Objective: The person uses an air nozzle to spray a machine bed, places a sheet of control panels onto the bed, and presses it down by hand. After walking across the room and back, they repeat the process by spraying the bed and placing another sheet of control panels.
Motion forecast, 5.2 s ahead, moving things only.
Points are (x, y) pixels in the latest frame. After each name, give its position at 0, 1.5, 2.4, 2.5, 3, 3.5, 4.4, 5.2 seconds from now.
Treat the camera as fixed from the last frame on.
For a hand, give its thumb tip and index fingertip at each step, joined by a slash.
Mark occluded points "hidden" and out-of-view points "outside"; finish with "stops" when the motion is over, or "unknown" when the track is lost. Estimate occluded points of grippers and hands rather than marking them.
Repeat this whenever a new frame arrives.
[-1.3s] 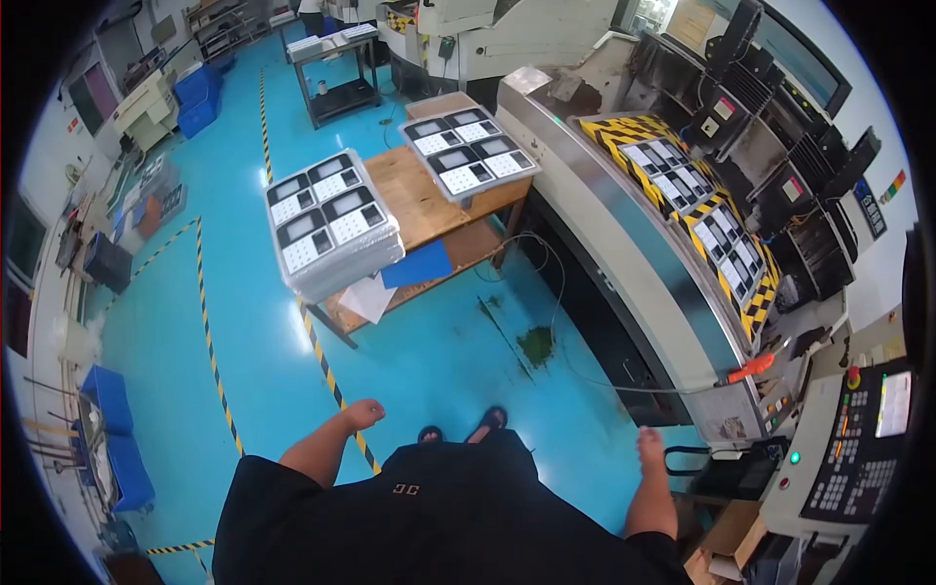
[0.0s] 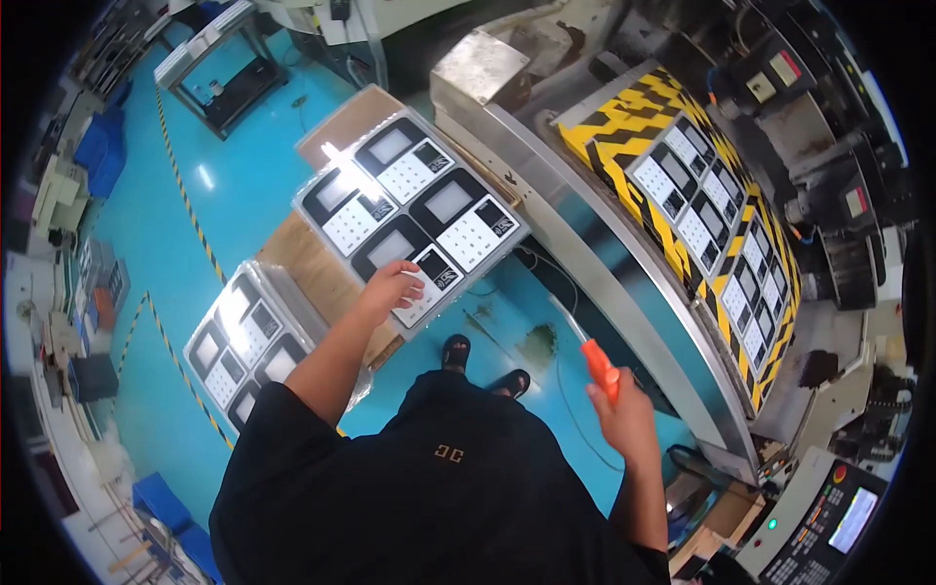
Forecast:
orange air nozzle gun: (601, 369) (577, 483) (760, 301) (746, 262) (707, 206) (764, 286) (741, 352) (761, 356)
left hand: (411, 277)/(416, 271) (466, 290)/(467, 283) (395, 224)/(394, 199) (395, 233)/(391, 204) (396, 233)/(391, 203) (396, 228)/(387, 201) (433, 222)/(422, 205) (476, 313)/(472, 311)
right hand: (571, 414)/(592, 397) (569, 478)/(574, 491) (755, 322)/(759, 331) (751, 289)/(764, 294) (712, 228)/(734, 233) (767, 312)/(783, 314) (738, 363)/(748, 371) (755, 361)/(757, 368)

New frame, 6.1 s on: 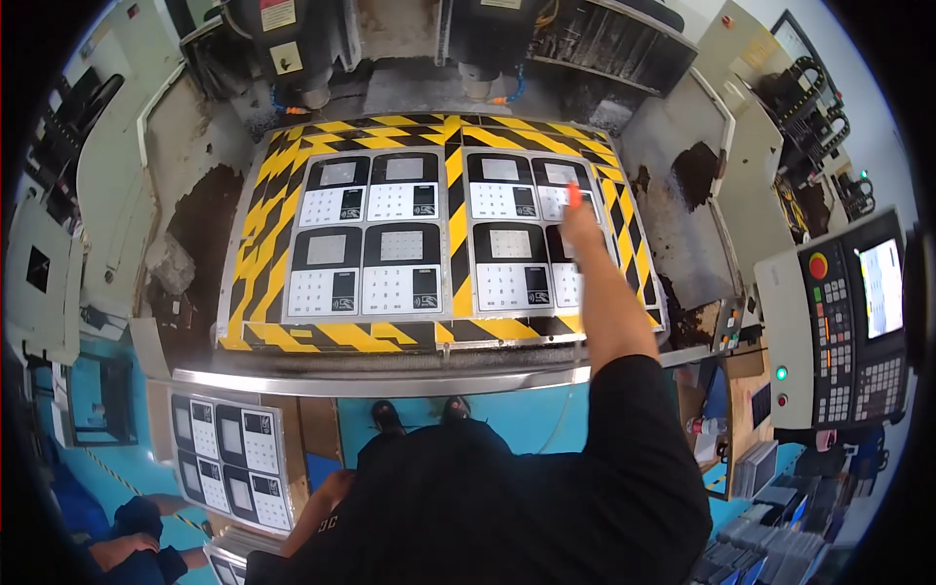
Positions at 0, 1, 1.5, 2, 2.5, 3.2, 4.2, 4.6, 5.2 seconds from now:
orange air nozzle gun: (575, 199) (400, 333) (395, 288) (453, 226) (347, 228) (666, 355) hidden hidden (669, 358)
sheet of four control panels: (529, 227) (529, 227) (529, 227) (529, 227) (529, 227) (529, 227) (529, 227) (541, 224) (356, 237)
left hand: (355, 476)/(360, 474) (351, 468)/(355, 463) (350, 472)/(351, 463) (347, 468)/(350, 458) (348, 483)/(348, 474) (350, 454)/(354, 447) (327, 360)/(341, 349) (287, 299)/(284, 308) (279, 276)/(298, 288)
right hand: (560, 213)/(576, 213) (419, 323)/(442, 306) (406, 304)/(429, 291) (443, 248)/(454, 250) (364, 236)/(379, 229) (688, 330)/(678, 327) (614, 277)/(622, 290) (624, 256)/(626, 263) (458, 269)/(458, 262)

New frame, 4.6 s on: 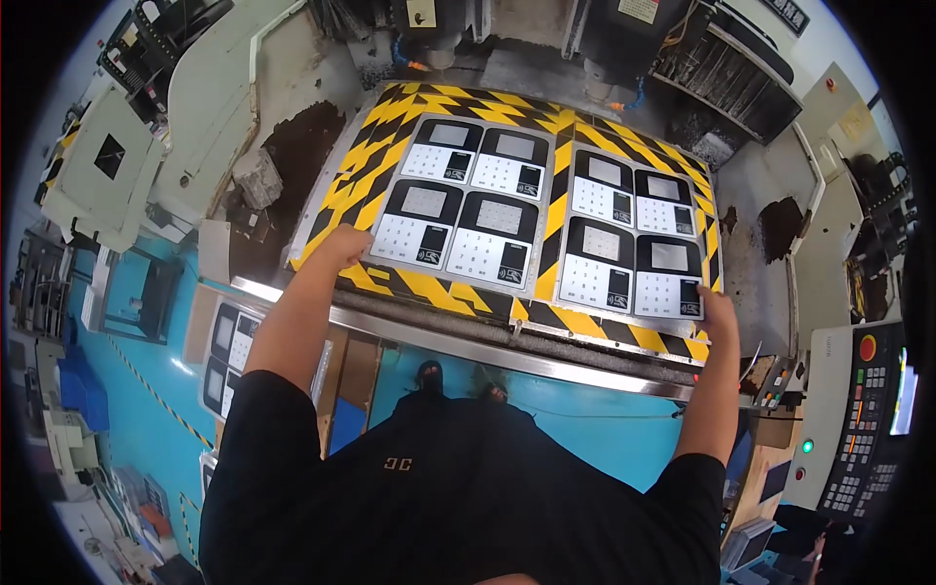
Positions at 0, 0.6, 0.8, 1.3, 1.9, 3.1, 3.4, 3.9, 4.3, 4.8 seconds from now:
orange air nozzle gun: hidden (717, 396) (717, 396) (717, 396) hidden (410, 497) (563, 281) (469, 171) (523, 191) (560, 374)
sheet of four control panels: (635, 233) (462, 197) (463, 196) (449, 199) (173, 481) (225, 502) stops
left hand: (370, 240)/(364, 247) (368, 216)/(384, 232) (379, 226)/(388, 228) (359, 220)/(362, 210) (199, 570)/(190, 559) (297, 408)/(295, 397) (313, 380)/(281, 361) (315, 386)/(280, 367) stops
right hand: (700, 287)/(699, 294) (546, 254)/(547, 247) (542, 259)/(545, 254) (540, 267)/(546, 262) (645, 389)/(648, 390) (421, 505)/(444, 486) (575, 290)/(600, 294) (469, 191)/(475, 204) (526, 218)/(540, 227) (564, 396)/(586, 391)

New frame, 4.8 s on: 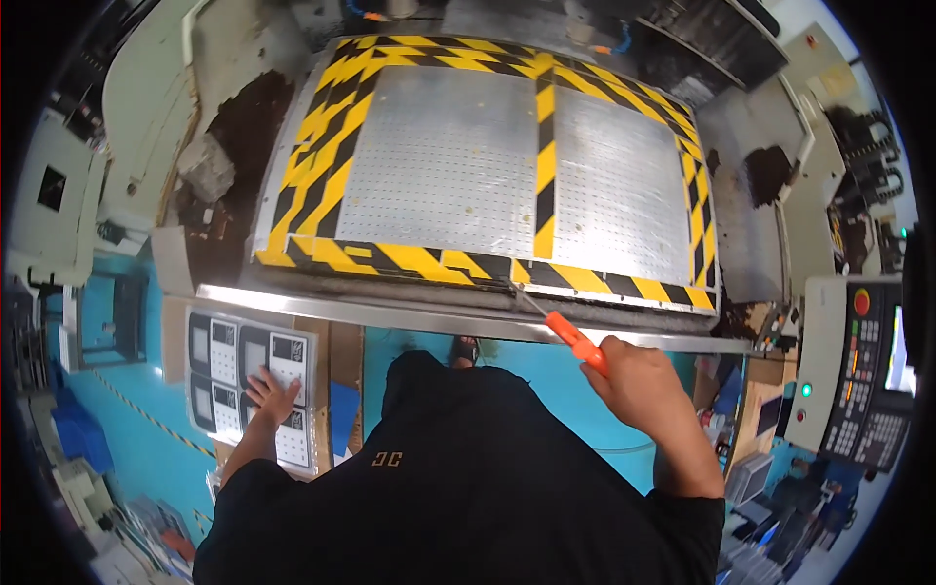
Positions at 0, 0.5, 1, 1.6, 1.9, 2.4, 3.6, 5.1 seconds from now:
orange air nozzle gun: (578, 342) (675, 352) (632, 240) (671, 173) (688, 280) (689, 276) (674, 244) (703, 345)
sheet of four control panels: (250, 388) (250, 388) (250, 388) (250, 388) (250, 388) (250, 388) (250, 388) (237, 348)
right hand: (587, 367)/(608, 358) (676, 378)/(690, 380) (616, 266)/(632, 274) (656, 186)/(665, 197) (684, 299)/(695, 306) (672, 293)/(682, 300) (651, 275)/(652, 276) (327, 317)/(329, 296)

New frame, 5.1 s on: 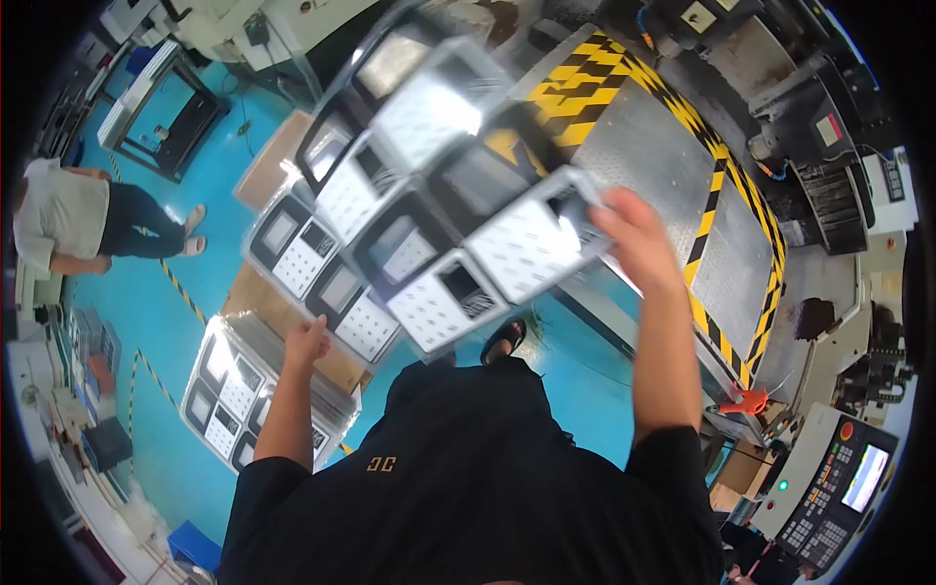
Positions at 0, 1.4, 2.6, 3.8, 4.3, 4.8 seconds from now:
sheet of four control panels: (446, 190) (726, 266) (736, 265) stops
sheet of four control panels: (322, 273) (334, 254) (651, 168) stops
left hand: (322, 317)/(320, 329) (311, 309)/(311, 327) (593, 140)/(584, 136) (556, 166)/(586, 151) (556, 167)/(587, 151) (553, 176)/(587, 151)
right hand: (596, 220)/(590, 206) (745, 311)/(752, 311) (689, 242)/(691, 236) stops

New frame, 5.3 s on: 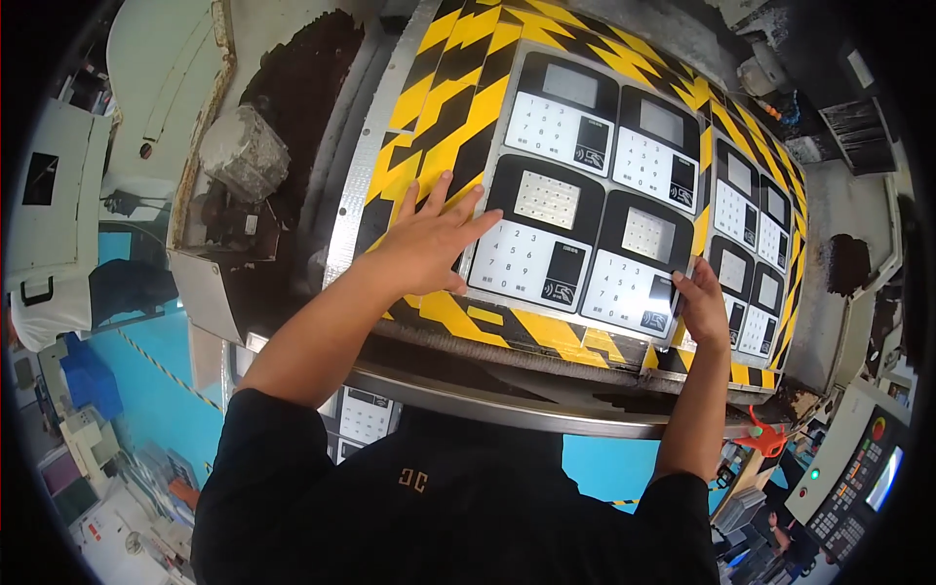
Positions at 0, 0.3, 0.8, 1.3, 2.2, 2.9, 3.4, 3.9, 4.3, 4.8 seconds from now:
right hand: (678, 273)/(677, 258) (677, 274)/(677, 255) (680, 268)/(683, 257) (650, 280)/(689, 245) (647, 283)/(688, 244) (653, 287)/(689, 247) (655, 290)/(693, 246) (707, 317)/(748, 274) (829, 356)/(831, 342) (775, 308)/(770, 304)

